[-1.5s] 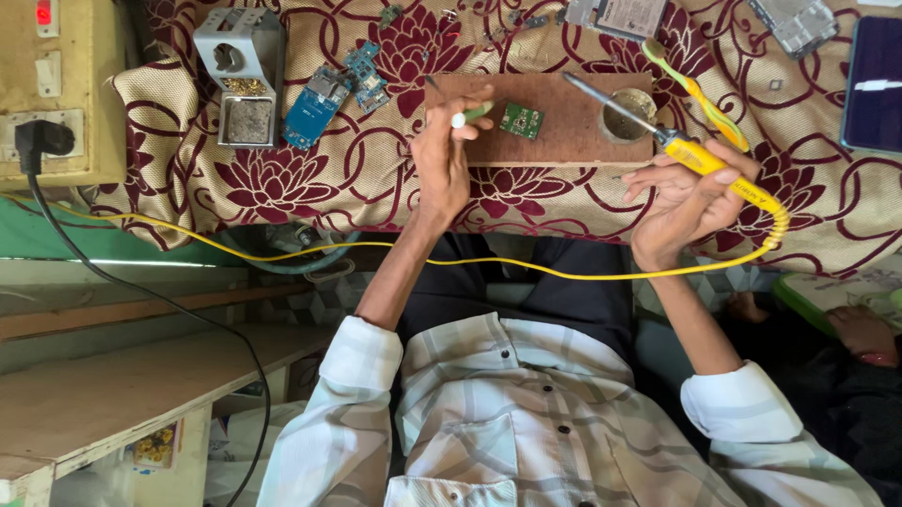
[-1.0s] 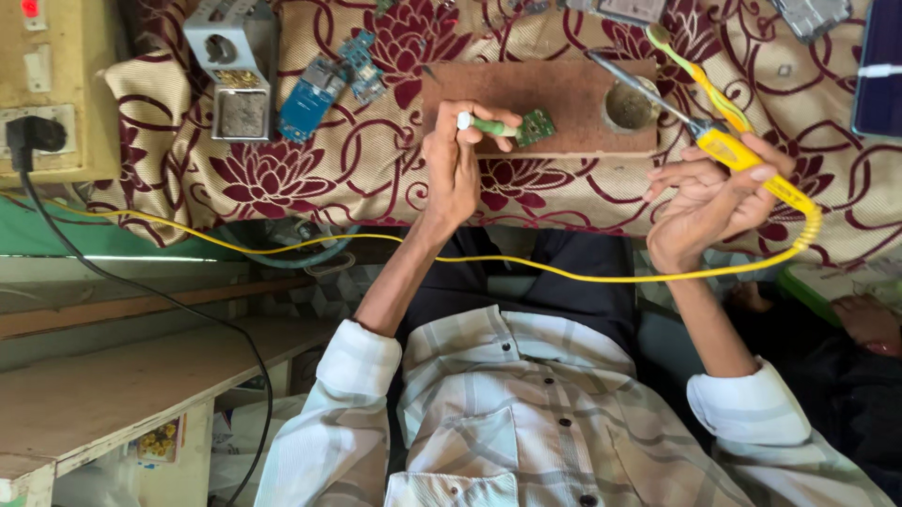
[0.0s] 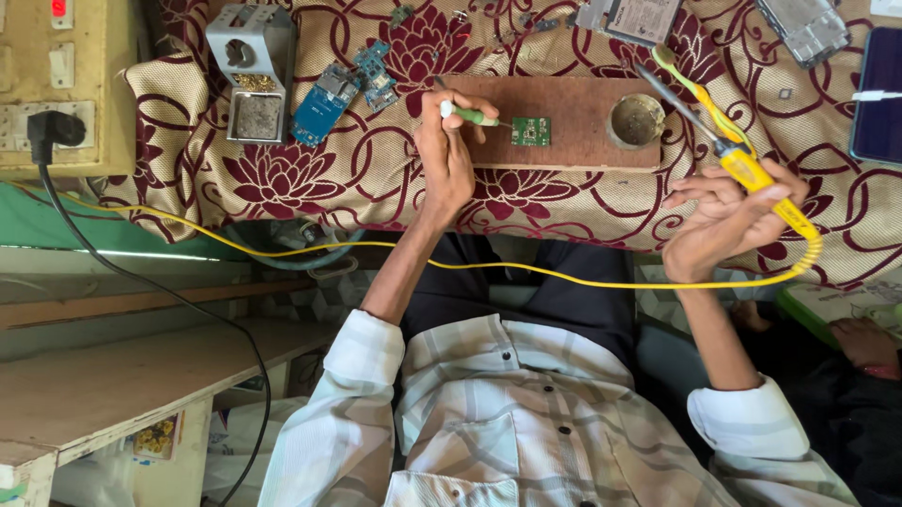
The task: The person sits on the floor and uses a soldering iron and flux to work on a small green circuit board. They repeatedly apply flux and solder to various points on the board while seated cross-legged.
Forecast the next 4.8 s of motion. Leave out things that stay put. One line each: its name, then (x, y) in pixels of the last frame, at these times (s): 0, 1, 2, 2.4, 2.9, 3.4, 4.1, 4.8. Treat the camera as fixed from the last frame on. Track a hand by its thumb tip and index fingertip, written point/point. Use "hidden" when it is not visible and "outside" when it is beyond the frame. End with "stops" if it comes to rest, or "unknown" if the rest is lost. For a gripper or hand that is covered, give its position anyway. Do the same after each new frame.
yellow soldering iron: (736, 161) (720, 161) (669, 174) (677, 167) (661, 170) (653, 169) (647, 169) (637, 172)
left hand: (450, 110)/(466, 106) (451, 120)/(465, 117) (460, 124)/(464, 118) stops
right hand: (784, 193)/(762, 170) (770, 159)/(749, 169) (710, 181)/(688, 167) (716, 173)/(692, 160) (698, 172)/(678, 163) (686, 172)/(671, 161) (680, 173)/(663, 164) (663, 172)/(655, 173)

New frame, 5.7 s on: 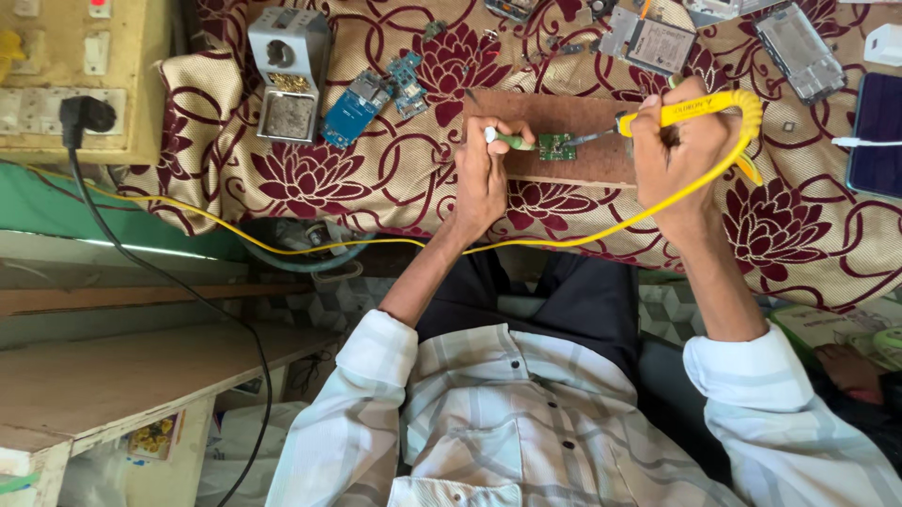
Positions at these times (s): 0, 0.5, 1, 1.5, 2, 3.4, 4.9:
yellow soldering iron: (655, 117) (660, 108) (654, 107) (676, 111) (675, 113) (673, 190) (673, 186)
right hand: (648, 105)/(658, 136) (646, 98)/(660, 123) (638, 104)/(652, 99) (647, 98)/(668, 116) (646, 99)/(665, 131) (690, 185)/(687, 188) (682, 191)/(682, 185)

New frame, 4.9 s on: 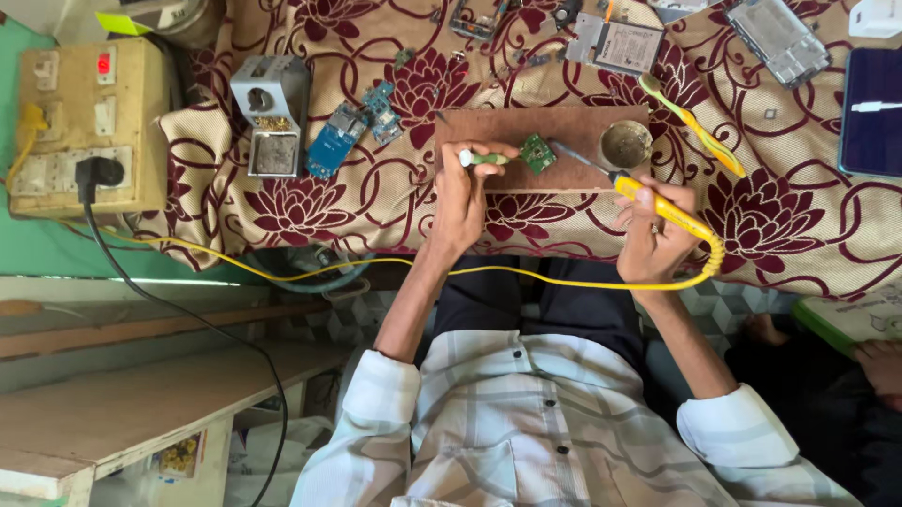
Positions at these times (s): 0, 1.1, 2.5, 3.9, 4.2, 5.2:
yellow soldering iron: (634, 190) (633, 224) (656, 193) (633, 201) (635, 197) (610, 168)
small green circuit board: (537, 154) (527, 158) stops
right hand: (642, 195)/(645, 188) (652, 226)/(651, 218) (698, 191)/(671, 187) (660, 197)/(649, 198) (661, 187)/(657, 198) (601, 155)/(615, 173)

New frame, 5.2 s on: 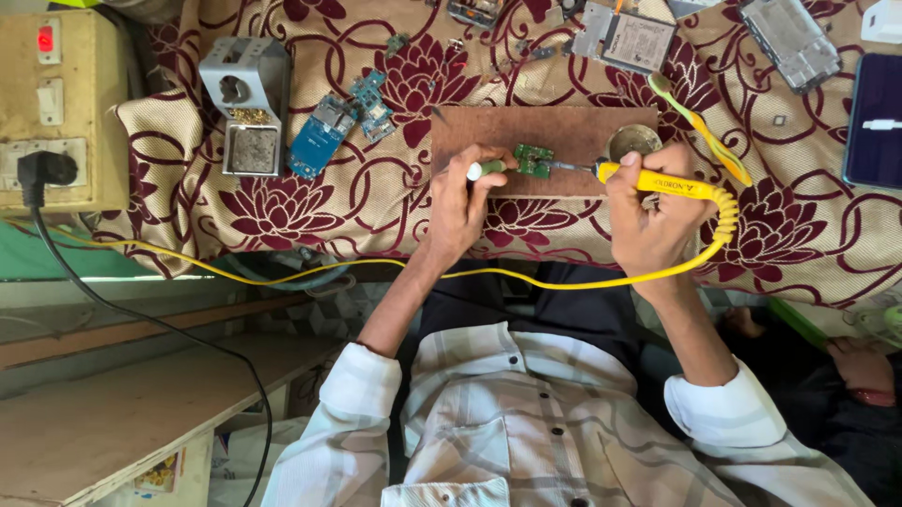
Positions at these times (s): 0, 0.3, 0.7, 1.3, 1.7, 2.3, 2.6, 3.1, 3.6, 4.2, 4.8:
yellow soldering iron: (634, 176) (636, 179) (638, 219) (662, 209) (648, 222) (661, 210) (686, 186) (669, 193) (665, 198) stops
green screwdriver with white cap: (490, 168) (494, 168) (482, 152) (487, 134) (527, 141) (490, 143) (496, 157) (498, 157) (499, 160) (500, 164) (504, 166)
small green circuit board: (533, 161) (537, 160) (533, 158) (551, 150) (552, 153) (544, 155) stops
left hand: (499, 168)/(491, 148) (497, 167)/(494, 150) (474, 158)/(480, 140) (477, 130)/(491, 117) (505, 152)/(535, 130) (484, 143)/(492, 139) (493, 155)/(498, 147) (498, 159)/(497, 150) (495, 160)/(499, 151) (496, 164)/(500, 154) (502, 165)/(509, 157)
right hand: (625, 162)/(639, 182) (625, 162)/(638, 183) (647, 207)/(650, 217) (677, 202)/(676, 216) (662, 214)/(665, 222) (680, 229)/(678, 212) (739, 193)/(707, 184) (719, 197)/(689, 187) (712, 199)/(684, 198) (713, 199)/(688, 201) (703, 196)/(684, 200)

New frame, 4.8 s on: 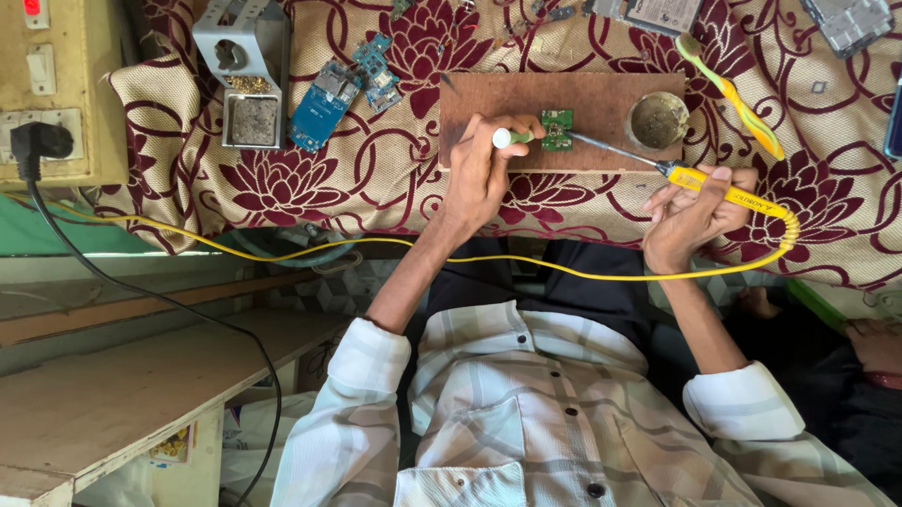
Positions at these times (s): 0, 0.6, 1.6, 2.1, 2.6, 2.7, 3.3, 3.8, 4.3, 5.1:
yellow soldering iron: (684, 176) (684, 179) (766, 179) (789, 170) (682, 181) (686, 178) (677, 184) (673, 191) (657, 201) (670, 97)
right hand: (727, 172)/(706, 177) (727, 173)/(712, 179) (828, 183)/(805, 185) (844, 182)/(818, 178) (722, 189)/(703, 176) (727, 184)/(705, 178) (715, 187)/(698, 183) (704, 189)/(697, 191) (679, 198)/(685, 206) (666, 86)/(685, 117)

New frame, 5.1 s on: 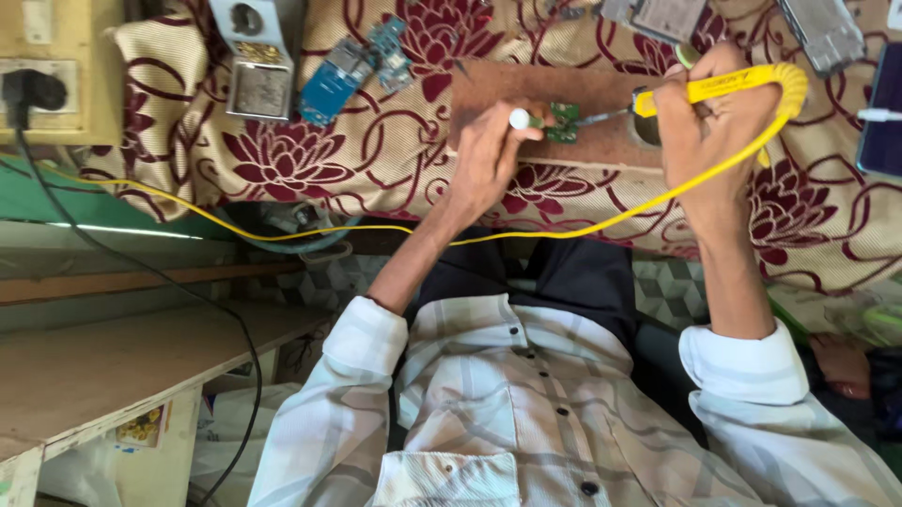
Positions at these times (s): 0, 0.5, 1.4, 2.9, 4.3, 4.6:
yellow soldering iron: (676, 94) (675, 60) (685, 101) (776, 167) (764, 178) (743, 186)
green screwdriver with white cap: (531, 121) (525, 114) (529, 112) (500, 101) (540, 93) (522, 97)
left hand: (525, 122)/(537, 111) (521, 117)/(526, 108) (525, 112)/(529, 106) (494, 103)/(499, 92) (534, 92)/(541, 88) (516, 96)/(523, 89)
right hand: (674, 84)/(689, 114) (657, 42)/(679, 60) (678, 71)/(686, 120) (812, 179)/(788, 176) (812, 185)/(791, 190) (783, 176)/(768, 194)

